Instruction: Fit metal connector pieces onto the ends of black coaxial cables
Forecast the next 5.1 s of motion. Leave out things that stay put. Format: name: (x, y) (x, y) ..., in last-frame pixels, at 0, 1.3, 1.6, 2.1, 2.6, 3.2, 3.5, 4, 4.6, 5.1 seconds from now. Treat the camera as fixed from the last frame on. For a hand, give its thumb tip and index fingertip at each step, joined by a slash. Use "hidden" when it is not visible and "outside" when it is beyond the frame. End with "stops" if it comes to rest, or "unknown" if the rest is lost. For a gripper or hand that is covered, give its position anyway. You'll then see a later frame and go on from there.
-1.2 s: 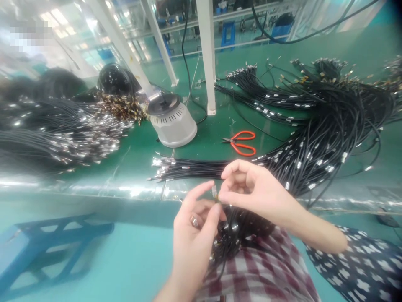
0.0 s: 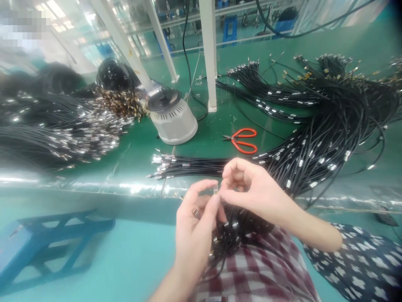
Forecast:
black cable with metal connector: (216, 190) (213, 188) (213, 189) (213, 191) (210, 188) (211, 185) (212, 185) (214, 190) (223, 172) (216, 187)
left hand: (217, 195)/(216, 186) (218, 196)/(218, 207) (219, 194)/(220, 207) (221, 200)/(212, 204) (216, 196)/(218, 212) (216, 193)/(217, 209) (217, 193)/(215, 205) (223, 194)/(216, 201) (207, 201)/(209, 202) (218, 191)/(222, 199)
right hand: (222, 196)/(227, 180) (214, 191)/(228, 176) (216, 191)/(229, 178) (215, 190)/(236, 183) (212, 191)/(217, 176) (209, 191)/(224, 176) (211, 189)/(230, 178) (213, 189)/(222, 180) (224, 168)/(220, 169) (213, 184)/(217, 190)

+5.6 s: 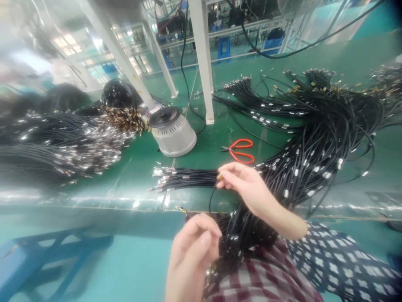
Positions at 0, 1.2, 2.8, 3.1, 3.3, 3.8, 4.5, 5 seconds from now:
black cable with metal connector: hidden (191, 190) hidden hidden (191, 187) (198, 191) (187, 197) (201, 196)
small amber tape piece: hidden hidden hidden hidden (168, 139) (220, 198) (230, 178) (227, 173)
left hand: (210, 228)/(214, 235) (197, 199)/(200, 198) unknown
right hand: (218, 176)/(218, 175) (203, 191)/(206, 201) (139, 116)/(139, 120) (140, 97)/(126, 98) (163, 133)/(160, 148) (213, 181)/(230, 222) (208, 205)/(212, 185) (211, 201)/(214, 187)

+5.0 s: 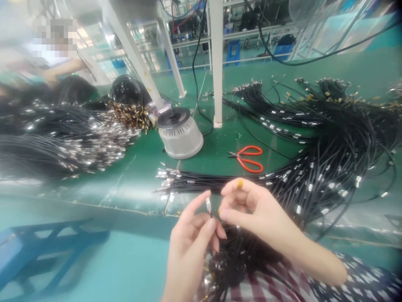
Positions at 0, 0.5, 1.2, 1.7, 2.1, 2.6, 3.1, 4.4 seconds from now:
small amber tape piece: (239, 184) (237, 181) (236, 183) (237, 182) (231, 182) (232, 183) (235, 182) (229, 183)
left hand: (215, 217)/(207, 194) (216, 220)/(212, 195) (216, 222)/(211, 196) (216, 222)/(210, 197) (218, 222)/(212, 198) (215, 214)/(207, 215) (208, 209)/(207, 215) (214, 217)/(212, 228)
right hand: (221, 213)/(224, 197) (218, 213)/(224, 196) (217, 214)/(222, 198) (217, 213)/(222, 196) (213, 213)/(217, 196) (214, 216)/(218, 197) (213, 211)/(221, 197) (212, 216)/(218, 199)

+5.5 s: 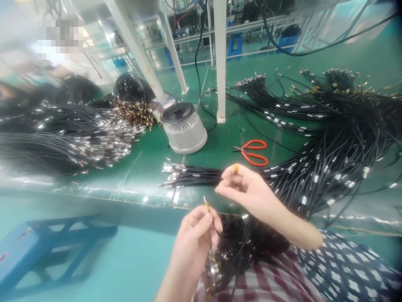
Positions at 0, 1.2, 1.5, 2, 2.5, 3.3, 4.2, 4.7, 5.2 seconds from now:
small bunch of black cables: hidden (188, 200) (182, 192) (190, 196) (212, 200) (209, 206) (202, 198) (198, 197) (201, 208)
small amber tape piece: (236, 169) (248, 176) (251, 178) (264, 181) (271, 203) hidden hidden (248, 186) (242, 190)
left hand: (215, 211)/(215, 221) (207, 197)/(205, 188) (199, 185)/(203, 181) (223, 178)/(225, 179) (258, 198)/(253, 195) (250, 200)/(248, 208) (240, 193)/(234, 201) (232, 189)/(225, 184) (246, 199)/(237, 181)
right hand: (218, 189)/(224, 180) (235, 192)/(232, 185) (237, 191)/(240, 191) (245, 198)/(249, 197) (273, 177)/(275, 234) (240, 175)/(264, 232) (236, 171)/(240, 184) (246, 188)/(256, 177) (243, 193)/(254, 182)

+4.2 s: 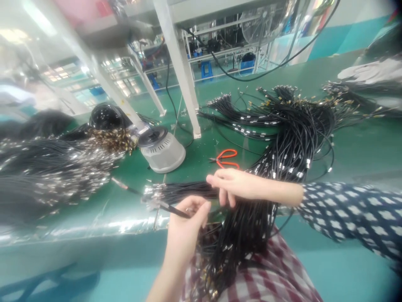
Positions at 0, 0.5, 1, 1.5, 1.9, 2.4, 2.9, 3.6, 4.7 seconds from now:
small bunch of black cables: (178, 212) (172, 212) (176, 222) (177, 220) (178, 221) (178, 218) (177, 215) (176, 221) (168, 207)
small amber tape piece: hidden (216, 192) (209, 198) (209, 197) (210, 197) (207, 196) (205, 198) (205, 201) hidden
left hand: (212, 201)/(208, 209) (202, 198)/(196, 195) (214, 205)/(207, 190) (214, 205)/(209, 191) (215, 204)/(210, 191) (210, 199)/(207, 194) (210, 201)/(207, 204) (211, 205)/(210, 209) (192, 190)/(201, 191)
right hand: (203, 181)/(213, 192) (213, 195)/(223, 184) (208, 200)/(218, 189) (212, 198)/(218, 187) (213, 198)/(217, 188) (211, 196)/(217, 187) (208, 196)/(216, 183) (206, 197)/(220, 185) (212, 214)/(215, 225)

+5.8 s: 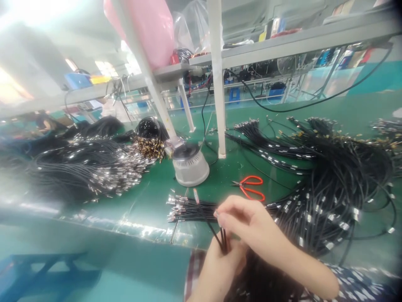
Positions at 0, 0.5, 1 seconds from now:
small bunch of black cables: (222, 239) (223, 239) (226, 246)
left hand: (248, 235)/(243, 237) (246, 233)/(240, 239) (258, 261)/(248, 231)
right hand: (217, 225)/(217, 224) (222, 229)/(222, 233) (214, 235)/(222, 242)

